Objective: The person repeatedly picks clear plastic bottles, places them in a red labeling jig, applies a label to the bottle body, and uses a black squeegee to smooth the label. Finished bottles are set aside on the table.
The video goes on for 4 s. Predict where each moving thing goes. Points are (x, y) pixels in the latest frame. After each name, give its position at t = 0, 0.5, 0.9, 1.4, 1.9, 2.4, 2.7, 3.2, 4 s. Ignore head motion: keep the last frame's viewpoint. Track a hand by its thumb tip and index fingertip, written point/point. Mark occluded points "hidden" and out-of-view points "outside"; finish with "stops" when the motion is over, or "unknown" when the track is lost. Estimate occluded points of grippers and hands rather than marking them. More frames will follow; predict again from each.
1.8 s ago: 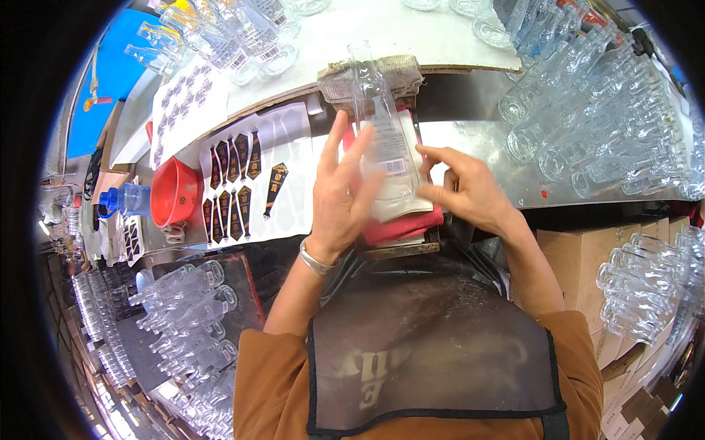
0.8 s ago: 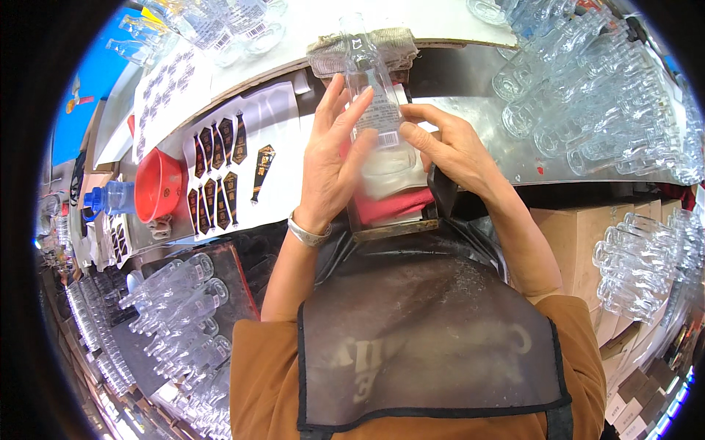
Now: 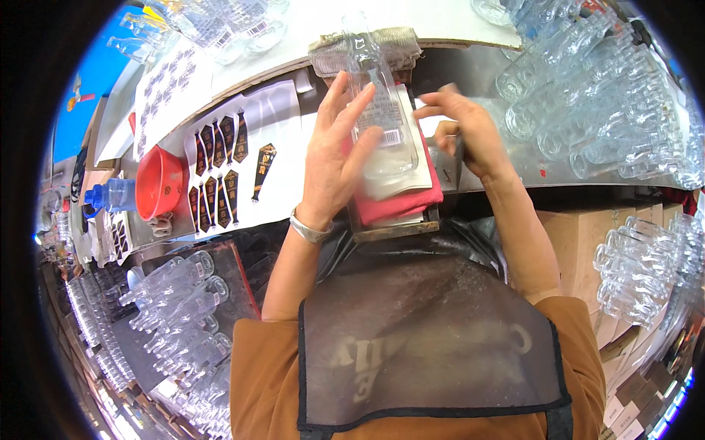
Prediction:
clear bottle with barcode label: (379, 108) (379, 111) (382, 113) (376, 109) (379, 111) (380, 113) (374, 105) (350, 70) hidden
black squeegee: (458, 163) (414, 60) (369, 63) (350, 157) (424, 76) (365, 102) (399, 133) (456, 194) (460, 161)
left hand: (380, 131)/(375, 87) (389, 135)/(345, 76) (404, 182)/(338, 105) (405, 183)/(314, 113) (389, 184)/(324, 113) (346, 149)/(287, 94) (346, 28)/(323, 9) outside unknown
right hand: (448, 92)/(430, 100) (413, 69)/(404, 44) (377, 62)/(363, 46) (385, 154)/(373, 147) (430, 108)/(422, 92) (376, 84)/(369, 69) (375, 151)/(376, 141) (454, 191)/(441, 156) (464, 152)/(457, 131)

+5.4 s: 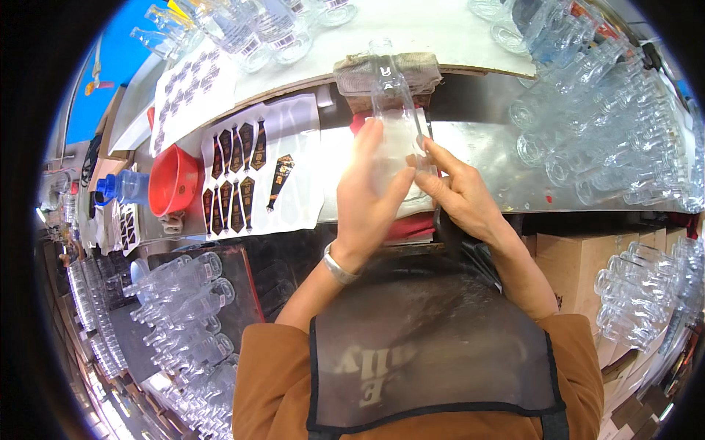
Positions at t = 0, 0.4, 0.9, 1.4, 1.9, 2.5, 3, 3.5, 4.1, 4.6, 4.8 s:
black squeegee: (446, 220) (465, 220) (478, 214) (485, 221) (472, 221) (443, 214) (453, 219) (449, 223) (450, 221) (458, 217) (474, 189)
black tie-shaped label: (280, 178) (289, 186) (302, 198) (289, 196) (405, 144) (399, 144) (403, 141) (399, 136) (400, 135) (403, 139) (404, 141)
left hand: (410, 174)/(375, 126) (319, 169)/(290, 146) (324, 232)/(310, 202) (276, 194)/(285, 188) (408, 185)/(406, 175) (396, 140)/(390, 90) (385, 152)/(367, 117) (391, 164)/(370, 118) (392, 165)/(370, 120) (388, 159)/(363, 110) (392, 140)/(375, 87)
right hand: (417, 175)/(422, 141) (445, 166)/(437, 144) (465, 159)/(453, 150) (473, 170)/(461, 161) (457, 174)/(448, 164) (408, 162)/(419, 130) (426, 158)/(422, 139) (412, 167)/(417, 137) (414, 162)/(416, 139) (425, 155)/(419, 138) (466, 125)/(444, 131)

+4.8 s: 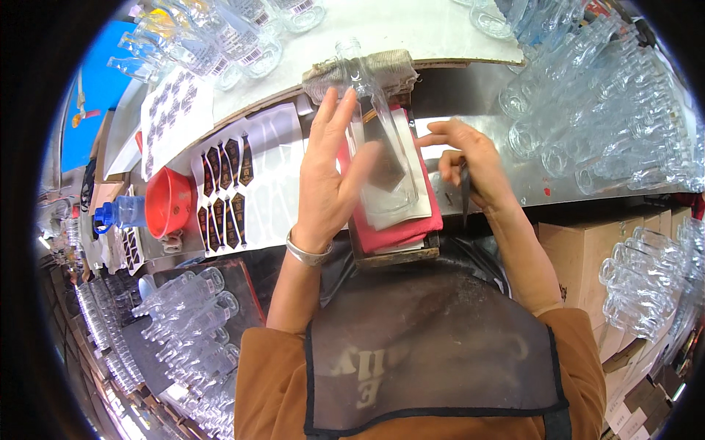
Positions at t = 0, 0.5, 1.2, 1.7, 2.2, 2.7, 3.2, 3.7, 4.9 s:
black squeegee: (465, 189) (432, 116) (369, 67) (423, 88) (433, 145) (427, 147) (385, 91) (381, 223) (377, 239)
left hand: (371, 148)/(348, 94) (377, 144)/(356, 95) (379, 144)/(323, 90) (347, 87)/(355, 105) (348, 81)/(361, 106) (348, 96)/(372, 105) (389, 207)/(331, 129) (398, 215)/(334, 142) (399, 212)/(342, 146)
right hand: (451, 122)/(429, 130) (435, 107)/(429, 84) (376, 68)/(352, 49) (428, 69)/(425, 51) (394, 76)/(394, 113) (365, 91)/(387, 126) (397, 82)/(378, 57) (389, 200)/(367, 191) (395, 221)/(375, 209)

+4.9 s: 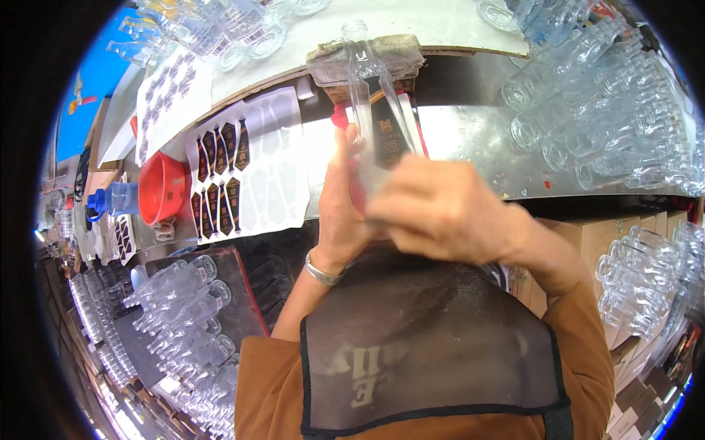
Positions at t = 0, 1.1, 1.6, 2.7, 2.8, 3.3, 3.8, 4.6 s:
black squeegee: (380, 223) (426, 216) (451, 224) (448, 241) (454, 246) (452, 230) (442, 195) (441, 196)
transparent barcode label: hidden hidden hidden (229, 103) (306, 73) (392, 133) (387, 128) (385, 131)
left hand: (401, 198)/(346, 127) (402, 194)/(349, 126) (398, 194)/(353, 129) (235, 122)/(231, 100) (305, 127)/(294, 85) (386, 157)/(382, 109) (386, 150)/(383, 102) (379, 142)/(370, 98)
right hand: (399, 206)/(379, 192) (437, 208)/(423, 192) (427, 174)/(425, 152) (418, 191)/(418, 136) (417, 191)/(417, 137) (419, 187)/(418, 131) (405, 137)/(404, 111) (400, 142)/(402, 113)

